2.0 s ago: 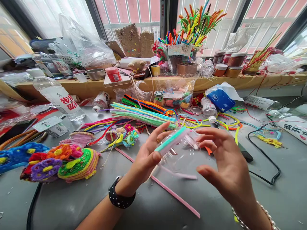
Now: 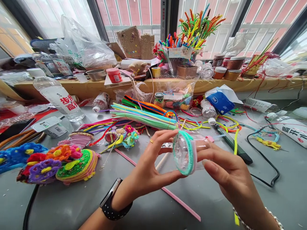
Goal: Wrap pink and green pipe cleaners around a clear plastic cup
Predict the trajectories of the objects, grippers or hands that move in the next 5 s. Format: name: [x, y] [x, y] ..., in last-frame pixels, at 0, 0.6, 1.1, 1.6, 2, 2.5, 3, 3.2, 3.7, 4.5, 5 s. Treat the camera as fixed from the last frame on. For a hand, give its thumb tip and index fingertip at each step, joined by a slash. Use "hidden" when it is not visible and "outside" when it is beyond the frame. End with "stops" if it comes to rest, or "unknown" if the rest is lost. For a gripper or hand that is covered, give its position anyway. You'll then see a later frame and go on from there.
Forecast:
clear plastic cup with green pipe cleaner band: [189, 152] [193, 160] [192, 154] [192, 154] [190, 151] [190, 150] [189, 153] [189, 153] [191, 157] [197, 165] [197, 165]
pale pink pipe cleaner: [195, 154] [204, 164] [198, 157] [198, 157] [196, 153] [195, 152] [193, 154] [194, 156] [196, 160] [212, 178] [211, 178]
left hand: [186, 176]/[180, 133] [185, 179]/[186, 138] [188, 179]/[184, 134] [191, 180]/[186, 134] [190, 177]/[182, 133] [192, 177]/[183, 135] [189, 181]/[180, 130] [190, 184]/[183, 135] [194, 193]/[184, 136] [185, 176]/[191, 145] [184, 173]/[190, 146]
right hand: [201, 165]/[188, 165] [205, 171]/[197, 178] [199, 166]/[190, 171] [197, 165]/[194, 174] [196, 167]/[187, 165] [195, 165]/[191, 168] [193, 171]/[189, 174] [193, 170]/[189, 173] [192, 177]/[190, 179] [213, 174]/[207, 186] [211, 175]/[206, 186]

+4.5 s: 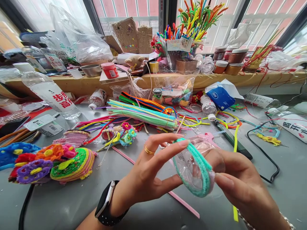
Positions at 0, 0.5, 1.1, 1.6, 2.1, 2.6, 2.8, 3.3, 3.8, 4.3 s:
clear plastic cup with green pipe cleaner band: [196, 165] [196, 165] [194, 162] [193, 161] [192, 159] [188, 154] [186, 152] [178, 141] [179, 142] [178, 144]
pale pink pipe cleaner: [212, 179] [211, 179] [206, 178] [205, 177] [202, 172] [199, 162] [195, 159] [179, 142] [188, 186] [186, 194]
left hand: [183, 175]/[189, 143] [182, 173]/[188, 144] [182, 171]/[187, 143] [181, 167]/[188, 143] [181, 167]/[186, 139] [180, 167]/[182, 136] [180, 167]/[178, 132] [180, 164]/[169, 126] [181, 164]/[173, 130] [183, 170]/[175, 133]
right hand: [213, 176]/[206, 188] [210, 177]/[205, 188] [204, 171]/[204, 186] [204, 168]/[202, 183] [203, 168]/[199, 181] [202, 165]/[192, 171] [195, 168]/[190, 171] [192, 163]/[184, 159] [192, 149]/[188, 156] [183, 155]/[182, 157]

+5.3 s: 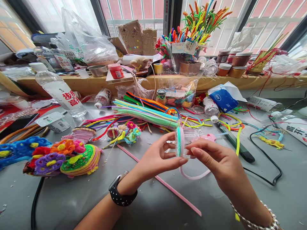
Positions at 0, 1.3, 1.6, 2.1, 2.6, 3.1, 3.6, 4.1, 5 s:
clear plastic cup with green pipe cleaner band: [184, 141] [178, 136] [182, 140] [177, 149] [176, 147] [164, 132] [140, 116] [141, 119] [134, 116]
pale pink pipe cleaner: [185, 174] [182, 166] [195, 177] [183, 191] [182, 194] [186, 172] [166, 137] [163, 118] [153, 112]
pink hot glue gun: [210, 137] [210, 137] [210, 137] [210, 137] [210, 137] [210, 137] [207, 141] [200, 137] [231, 124]
left hand: [187, 160]/[183, 136] [184, 149]/[181, 137] [180, 152]/[178, 132] [168, 138]/[182, 134] [169, 146]/[180, 141] [155, 130]/[168, 125] [128, 112]/[144, 108] [132, 119]/[140, 116] [129, 117]/[130, 117]
right hand: [192, 151]/[187, 152] [184, 160]/[183, 154] [190, 152]/[188, 154] [187, 162]/[183, 163] [186, 162]/[183, 163] [213, 134]/[210, 129] [203, 143]/[215, 150] [201, 142]/[207, 144] [226, 125]/[229, 122]

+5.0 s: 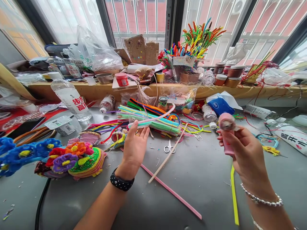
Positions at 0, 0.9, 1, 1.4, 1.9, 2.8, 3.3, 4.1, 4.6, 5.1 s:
clear plastic cup with green pipe cleaner band: [140, 121] [170, 134] stops
pale pink pipe cleaner: [157, 118] [188, 154] [188, 154] [187, 155] stops
pink hot glue gun: [227, 130] [227, 135] [226, 135] hidden hidden [230, 144] [230, 144] [232, 142] stops
left hand: [135, 122]/[136, 122] [170, 142]/[169, 123] [169, 142]/[168, 123] [171, 143]/[169, 125] [170, 144]/[169, 126] [173, 144]/[171, 126] [170, 145]/[171, 125] [168, 145]/[170, 125] stops
right hand: [222, 131]/[225, 128] [213, 142]/[234, 142] [212, 142]/[231, 144] unknown

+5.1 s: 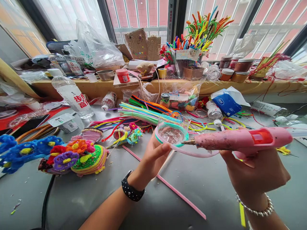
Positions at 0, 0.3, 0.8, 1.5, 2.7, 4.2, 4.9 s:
left hand: [170, 142]/[172, 123] [170, 142]/[173, 122] [169, 142]/[172, 121] [169, 141]/[172, 121] [167, 140]/[172, 121] [163, 137]/[170, 121] [164, 139]/[170, 121]
right hand: [219, 141]/[235, 143] [221, 141]/[235, 141] [223, 142]/[242, 158] [224, 141]/[242, 156] [228, 141]/[244, 155] [227, 140]/[242, 155] [229, 139]/[240, 153]

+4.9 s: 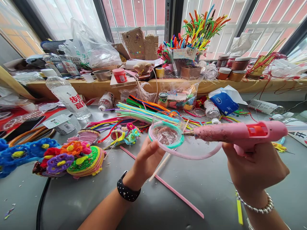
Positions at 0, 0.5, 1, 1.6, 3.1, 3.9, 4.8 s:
left hand: [159, 139]/[166, 121] [158, 138]/[167, 122] [158, 138]/[167, 123] [158, 138]/[168, 123] [154, 136]/[169, 127] [155, 136]/[170, 127] [150, 129]/[168, 127]

